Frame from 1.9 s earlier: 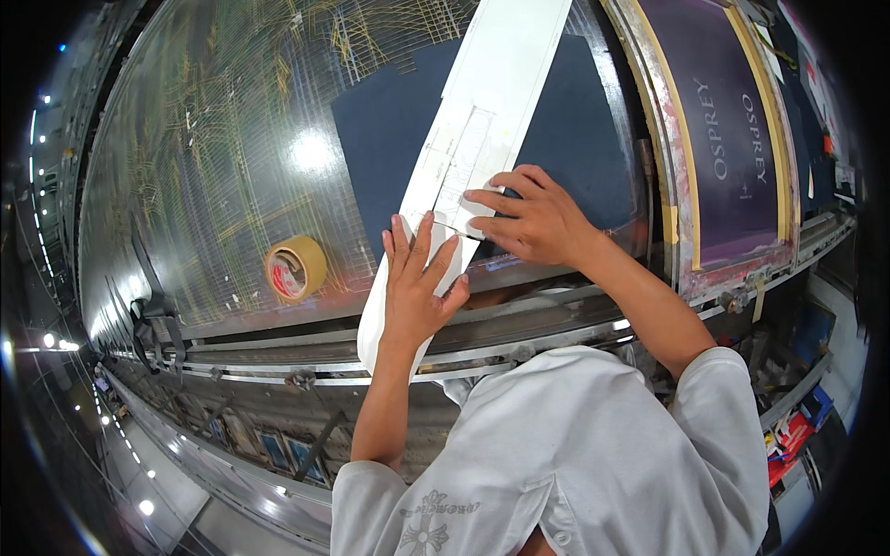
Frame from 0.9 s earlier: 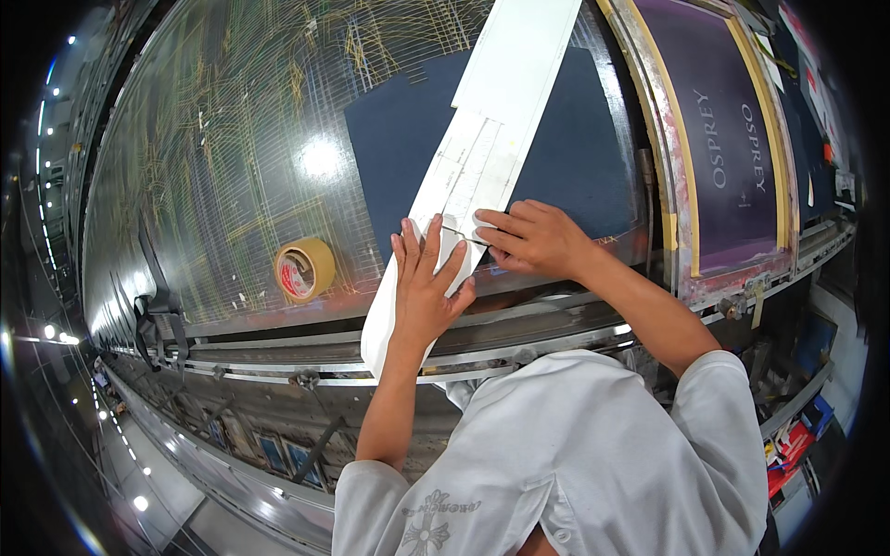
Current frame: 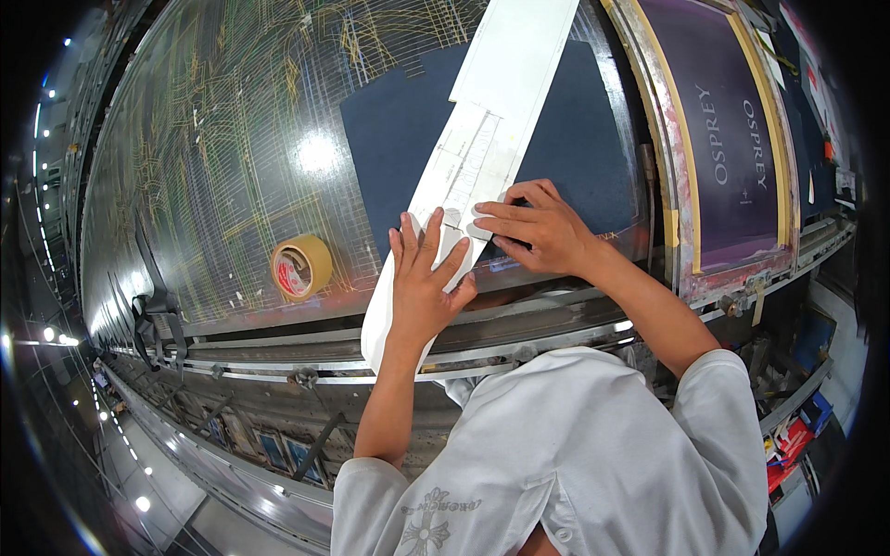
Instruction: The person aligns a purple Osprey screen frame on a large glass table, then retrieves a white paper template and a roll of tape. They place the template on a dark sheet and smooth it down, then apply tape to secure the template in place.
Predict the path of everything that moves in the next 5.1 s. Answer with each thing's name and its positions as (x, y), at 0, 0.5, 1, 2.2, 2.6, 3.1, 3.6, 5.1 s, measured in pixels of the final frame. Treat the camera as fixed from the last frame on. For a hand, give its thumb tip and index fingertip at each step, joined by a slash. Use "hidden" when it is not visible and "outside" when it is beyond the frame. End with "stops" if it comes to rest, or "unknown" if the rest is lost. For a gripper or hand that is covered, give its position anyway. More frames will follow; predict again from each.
long white paper template: (471, 158) (469, 159) (473, 158) (466, 159) (467, 160) (460, 156) (473, 163) (486, 138)
left hand: (464, 278)/(471, 243) (465, 276)/(470, 244) (468, 274)/(474, 241) (467, 273)/(482, 249) (466, 273)/(488, 247) (445, 262)/(450, 239) (421, 235)/(402, 222) (466, 167)/(468, 136)
right hand: (503, 242)/(484, 227) (501, 243)/(485, 231) (510, 243)/(488, 229) (497, 239)/(480, 225) (497, 237)/(481, 225) (483, 239)/(473, 221) (497, 247)/(477, 232) (490, 244)/(475, 228)

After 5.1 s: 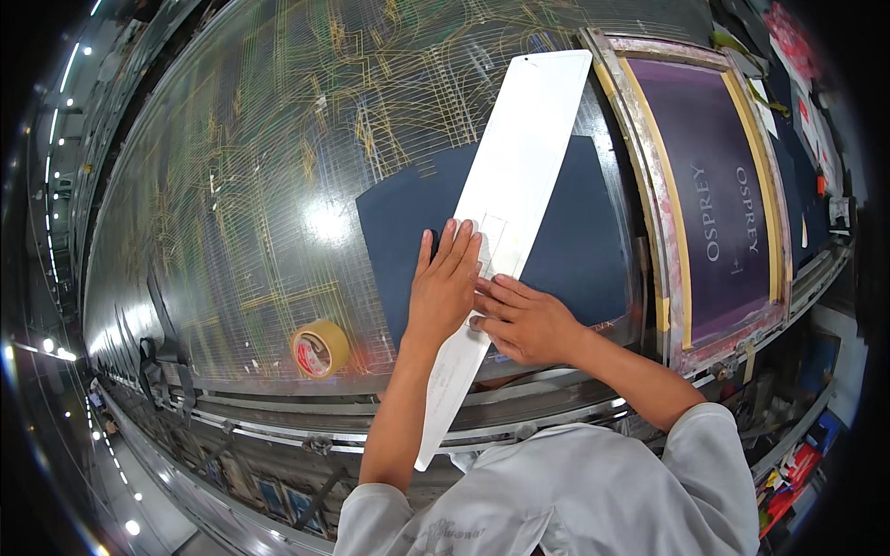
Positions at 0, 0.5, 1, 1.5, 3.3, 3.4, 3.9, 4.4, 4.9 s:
long white paper template: (492, 239) (488, 226) (491, 220) (491, 223) (488, 222) (489, 218) (498, 220) stops
left hand: (473, 265)/(476, 236) (457, 225)/(461, 207) (461, 226)/(469, 202) (460, 231)/(472, 203) (463, 208)/(457, 196) (464, 208)/(460, 199) (469, 236)/(487, 216) (499, 254)/(506, 235) (509, 280)/(508, 243)
right hand: (495, 337)/(481, 323) (494, 327)/(480, 312) (496, 330)/(479, 308) (496, 329)/(480, 311) (498, 324)/(484, 309) (498, 323)/(484, 309) (498, 324)/(480, 311) (502, 328)/(484, 313) (527, 238)/(524, 227)

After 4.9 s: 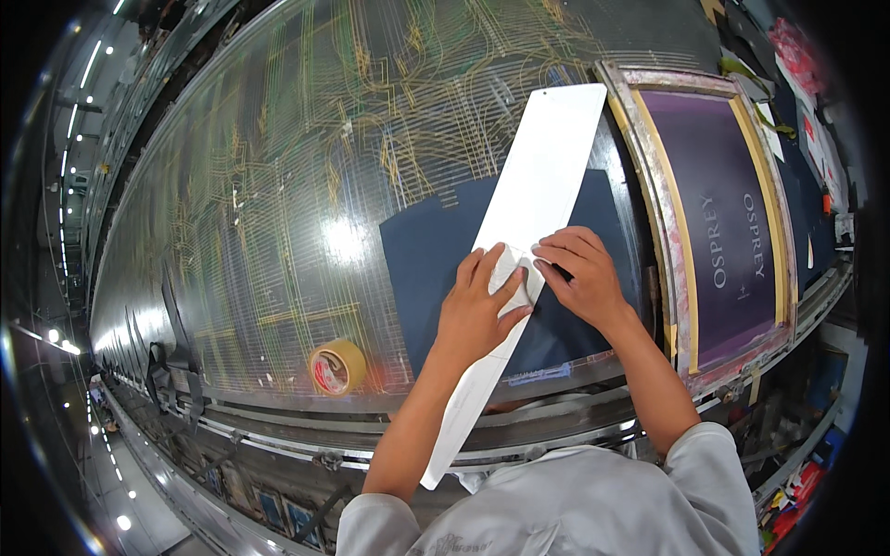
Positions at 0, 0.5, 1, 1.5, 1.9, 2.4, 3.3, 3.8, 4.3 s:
long white paper template: (515, 259) (524, 271) (550, 279) (593, 313) (518, 259) (510, 238) (507, 237) stops
left hand: (524, 309)/(524, 274) (540, 339)/(521, 283) (561, 305)/(561, 299) (588, 326)/(588, 314) (508, 285)/(509, 269) (506, 268)/(504, 253) (503, 271)/(501, 251) (496, 273)/(493, 246) (497, 273)/(491, 243)
right hand: (542, 270)/(539, 259) (549, 285)/(543, 272) (583, 296)/(581, 280) (611, 326)/(614, 307) (529, 281)/(529, 255) (526, 264)/(525, 235) (525, 263)/(521, 236) (526, 262)/(515, 248) (528, 263)/(515, 250)

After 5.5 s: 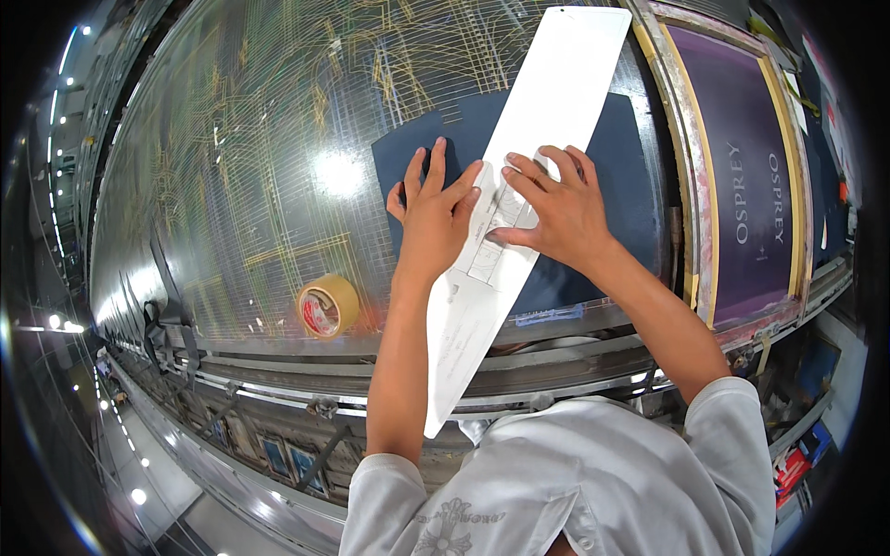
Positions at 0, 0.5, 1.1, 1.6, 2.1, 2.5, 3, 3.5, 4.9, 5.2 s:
long white paper template: (501, 208) (496, 217) (487, 237) (483, 252) (493, 240) (489, 236) (491, 233) (490, 234) (505, 209) (507, 209)
left hand: (469, 194)/(473, 170) (465, 255)/(470, 236) (468, 287)/(447, 268) (463, 318)/(449, 301) (485, 325)/(484, 303) (503, 331)/(508, 305) (501, 329)/(508, 302) (501, 330)/(505, 302) (500, 257)/(498, 239) (502, 249)/(498, 234)
right hand: (502, 230)/(513, 174) (500, 228)/(512, 180) (495, 217)/(512, 180) (485, 251)/(509, 194) (488, 241)/(512, 185) (489, 239)/(513, 184) (486, 237)/(509, 183) (486, 239)/(509, 185) (520, 207)/(515, 186) (524, 184)/(517, 172)

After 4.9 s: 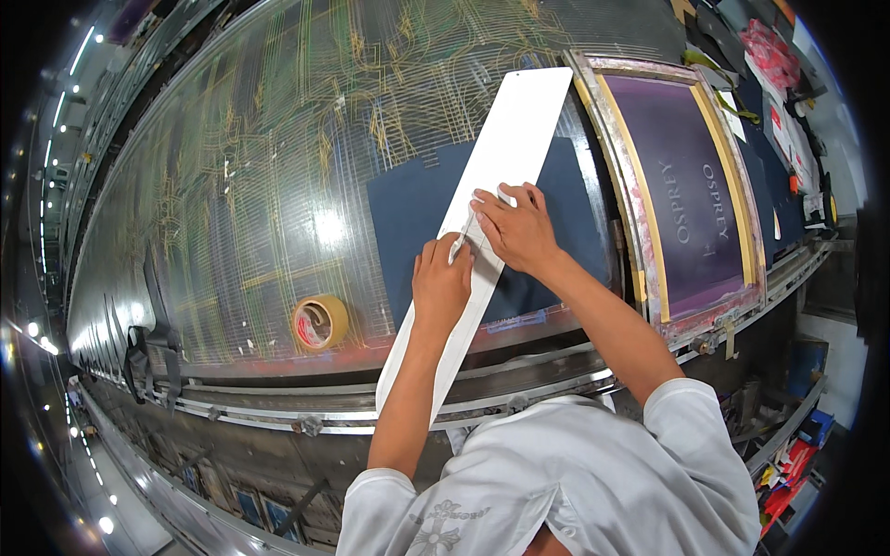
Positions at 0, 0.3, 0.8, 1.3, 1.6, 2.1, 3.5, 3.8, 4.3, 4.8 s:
long white paper template: (470, 222) (472, 223) (475, 214) (502, 189) (502, 189) (502, 189) (502, 189) hidden hidden hidden
left hand: (469, 261)/(466, 247) (470, 257)/(466, 245) (464, 233)/(458, 220) (481, 223)/(472, 182) (586, 274)/(581, 243) (678, 322)/(677, 295) (786, 212)/(781, 190) (811, 331)/(815, 327) (821, 280)/(818, 269) (847, 314)/(846, 313)
right hand: (481, 218)/(477, 205) (483, 199)/(479, 194) (615, 279)/(604, 269) (633, 441)/(633, 430) (644, 450)/(644, 440) (657, 463)/(658, 455) (611, 447)/(603, 448) (710, 400)/(708, 397) (764, 364)/(760, 365) (789, 329)/(785, 329)

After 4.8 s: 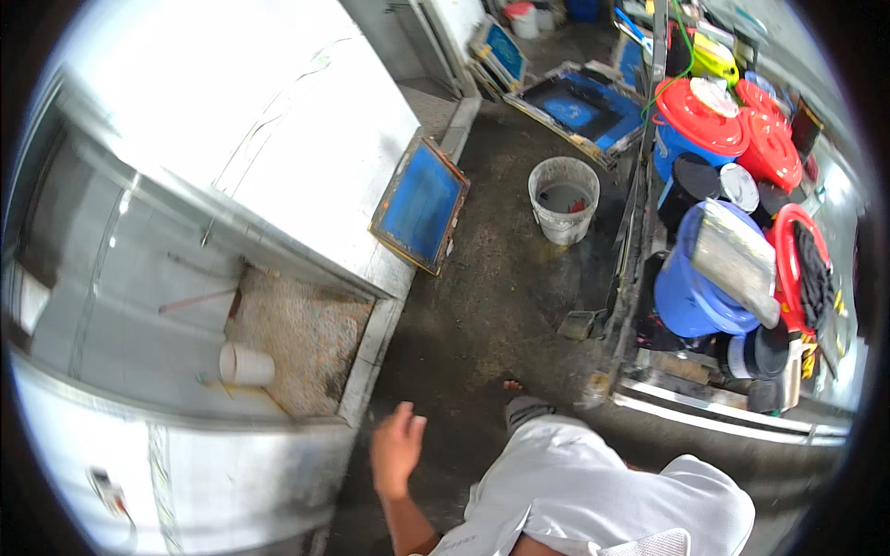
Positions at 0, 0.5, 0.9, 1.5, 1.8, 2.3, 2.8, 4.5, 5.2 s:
pale clear tape roll: hidden hidden hidden (654, 3) (654, 3) (654, 3) outside outside (433, 56)
left hand: (421, 423)/(410, 409) (373, 205)/(369, 206) (417, 64)/(420, 65) (435, 56)/(439, 59) outside/(523, 2) outside outside outside (444, 24)/(436, 31)
right hand: (612, 456)/(614, 455) (498, 247)/(500, 251) (471, 159)/(473, 162) (493, 63)/(494, 66) (491, 56)/(491, 58) (559, 31)/(558, 33) (583, 7)/(583, 8) outside (432, 23)/(430, 30)

